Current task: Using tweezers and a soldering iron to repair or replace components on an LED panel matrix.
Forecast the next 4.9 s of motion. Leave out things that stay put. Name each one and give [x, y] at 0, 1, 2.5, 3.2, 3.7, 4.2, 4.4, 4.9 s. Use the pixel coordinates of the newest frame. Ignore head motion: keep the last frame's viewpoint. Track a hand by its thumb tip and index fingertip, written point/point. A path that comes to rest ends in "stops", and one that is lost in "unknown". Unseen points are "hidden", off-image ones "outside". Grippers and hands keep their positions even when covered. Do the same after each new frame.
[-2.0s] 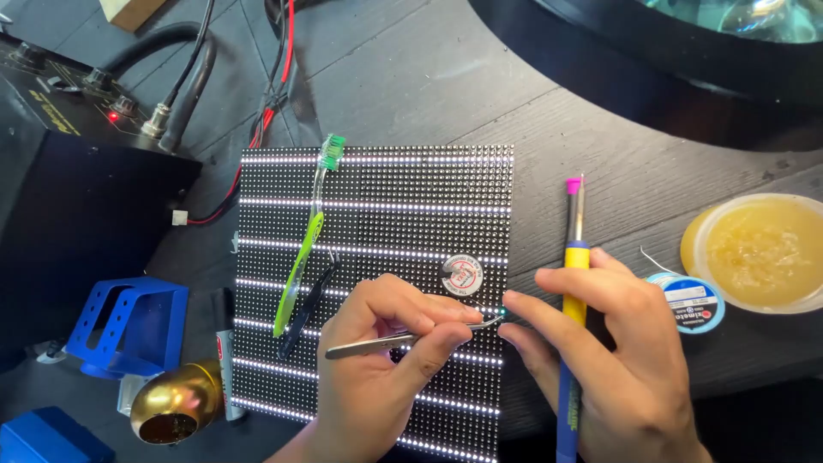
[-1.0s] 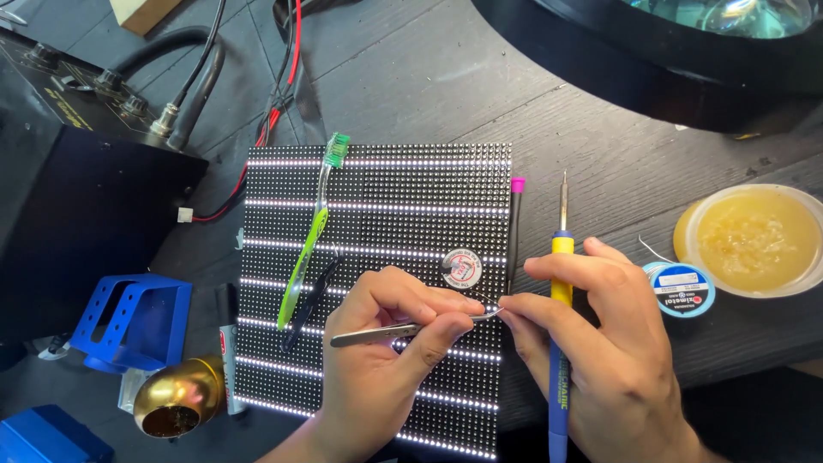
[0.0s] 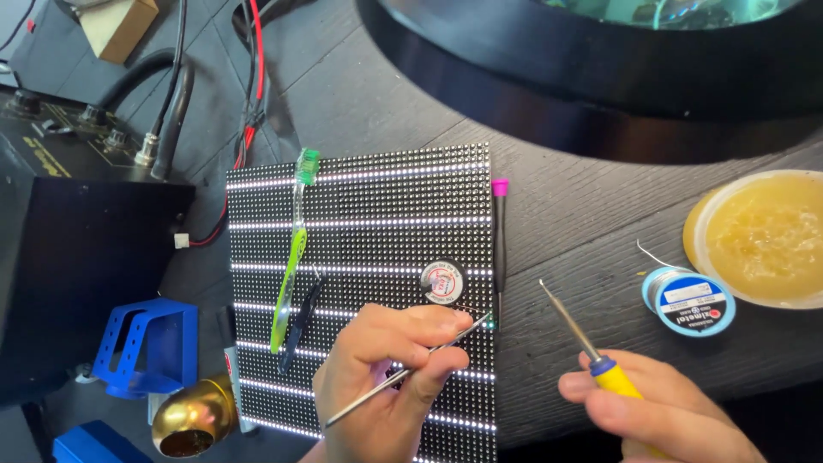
silver curved tweezers: [409, 369] [447, 351] stops
yellow and blue soldering iron: [634, 412] [578, 401] [568, 396] stops
left hand: [454, 359]/[427, 355] [486, 345]/[454, 347] stops
right hand: [629, 457]/[594, 406] [585, 436]/[540, 413] [573, 431]/[528, 405] [571, 424]/[523, 410] [573, 430]/[526, 411] [571, 430]/[524, 409] [571, 429]/[524, 410] [572, 435]/[529, 405]

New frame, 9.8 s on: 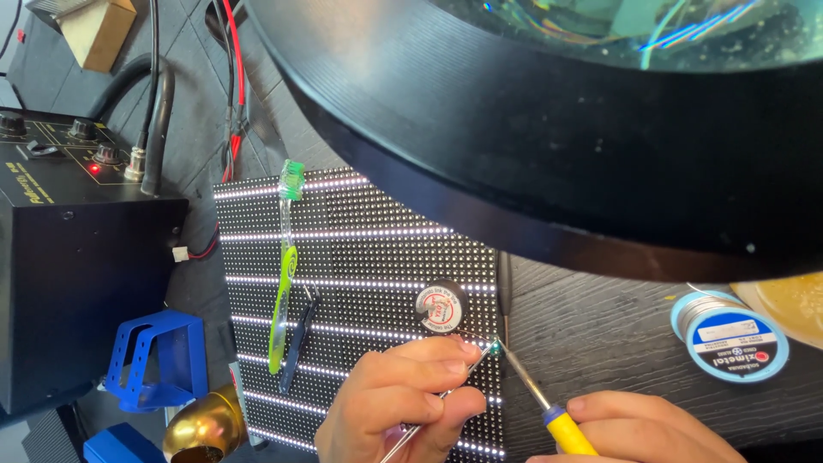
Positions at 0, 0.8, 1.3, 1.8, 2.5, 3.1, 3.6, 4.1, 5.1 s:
silver curved tweezers: [430, 410] [430, 411] [429, 412] [428, 413] [426, 414] [356, 440] [337, 450] [337, 448] [371, 421]
yellow and blue soldering iron: [579, 445] [579, 445] [579, 445] [580, 445] [592, 438] [574, 370] [546, 361] [544, 363] [676, 462]
left hand: [477, 399]/[438, 407] [480, 400]/[440, 409] [477, 403]/[439, 408] [475, 396]/[442, 408] [474, 405]/[439, 412] [413, 419]/[378, 426] [392, 434]/[356, 432] [394, 432]/[357, 430] [417, 415]/[382, 412]
right hand: outside/[538, 460] outside/[532, 459] outside/[535, 457] outside/[534, 459] outside/[554, 450] [491, 378]/[489, 363] [471, 375]/[478, 371] [468, 382]/[482, 381] outside/[625, 437]

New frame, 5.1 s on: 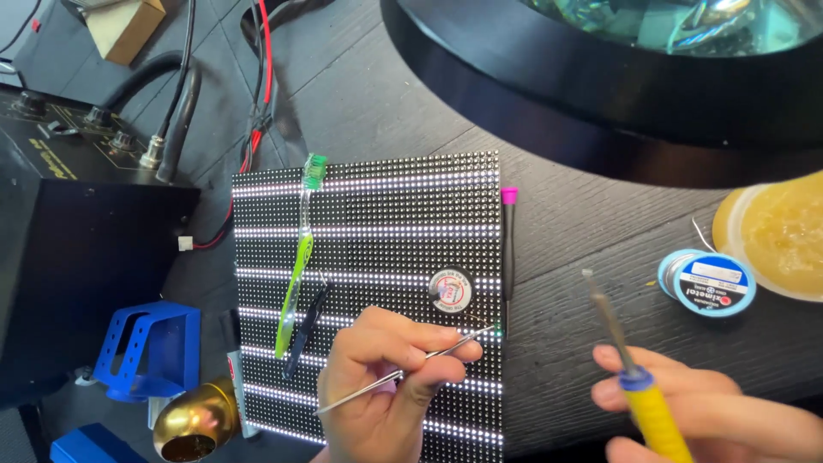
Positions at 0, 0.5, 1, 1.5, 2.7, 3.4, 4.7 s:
silver curved tweezers: [406, 370] [421, 354] [422, 365] [444, 371] [481, 366] stops
yellow and blue soldering iron: [658, 430] [629, 404] [624, 396] [619, 410] [589, 430] stops
left hand: [448, 364]/[415, 364] [463, 342]/[433, 345] [464, 353]/[440, 354] [475, 360]/[462, 357] [504, 354]/[484, 362] [507, 355]/[487, 366] [506, 357]/[485, 371]
right hand: [611, 452]/[615, 409] [611, 440]/[606, 423] [611, 449]/[626, 396] [614, 431]/[585, 424] [583, 451]/[584, 435] [585, 451]/[586, 439] [582, 452]/[591, 435]

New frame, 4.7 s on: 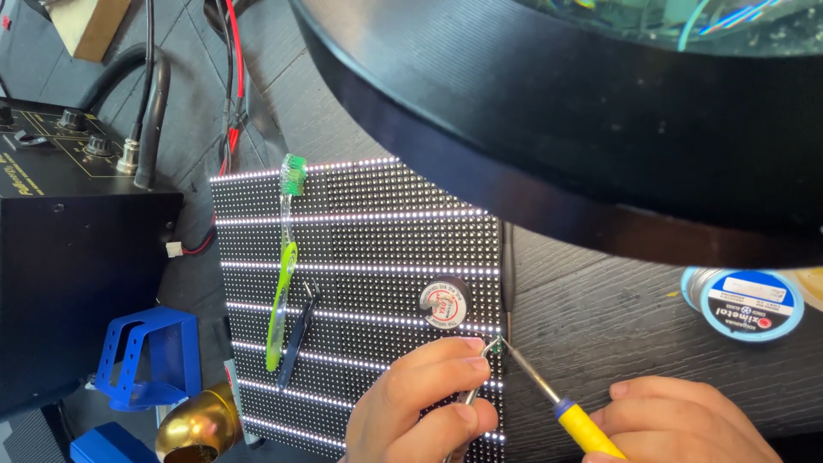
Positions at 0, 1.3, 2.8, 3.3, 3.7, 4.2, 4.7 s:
left hand: [493, 394]/[468, 414] [493, 394]/[481, 412] [487, 395]/[487, 411] [489, 395]/[488, 415] [495, 396]/[482, 414] [490, 392]/[468, 411] [491, 394]/[471, 410]

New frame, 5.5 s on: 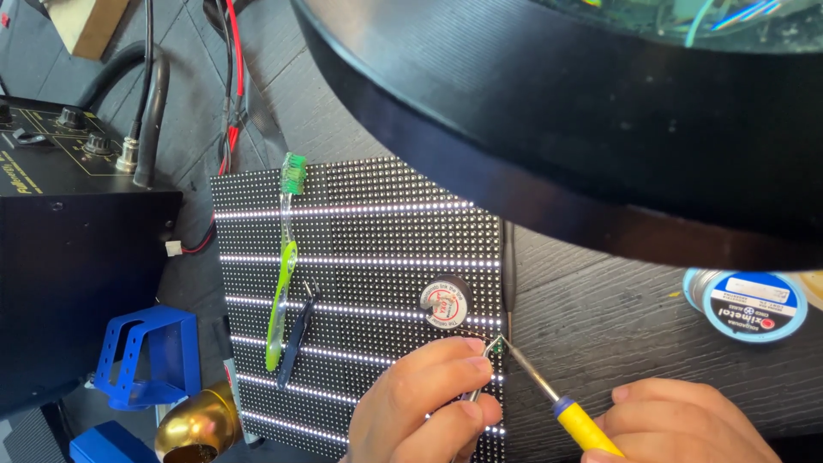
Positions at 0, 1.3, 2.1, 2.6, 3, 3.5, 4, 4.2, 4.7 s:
left hand: [495, 394]/[474, 410] [493, 387]/[471, 405] [491, 391]/[475, 406] [476, 395]/[455, 405] [483, 406]/[460, 414] [484, 408]/[457, 415] [477, 411]/[456, 413] stops

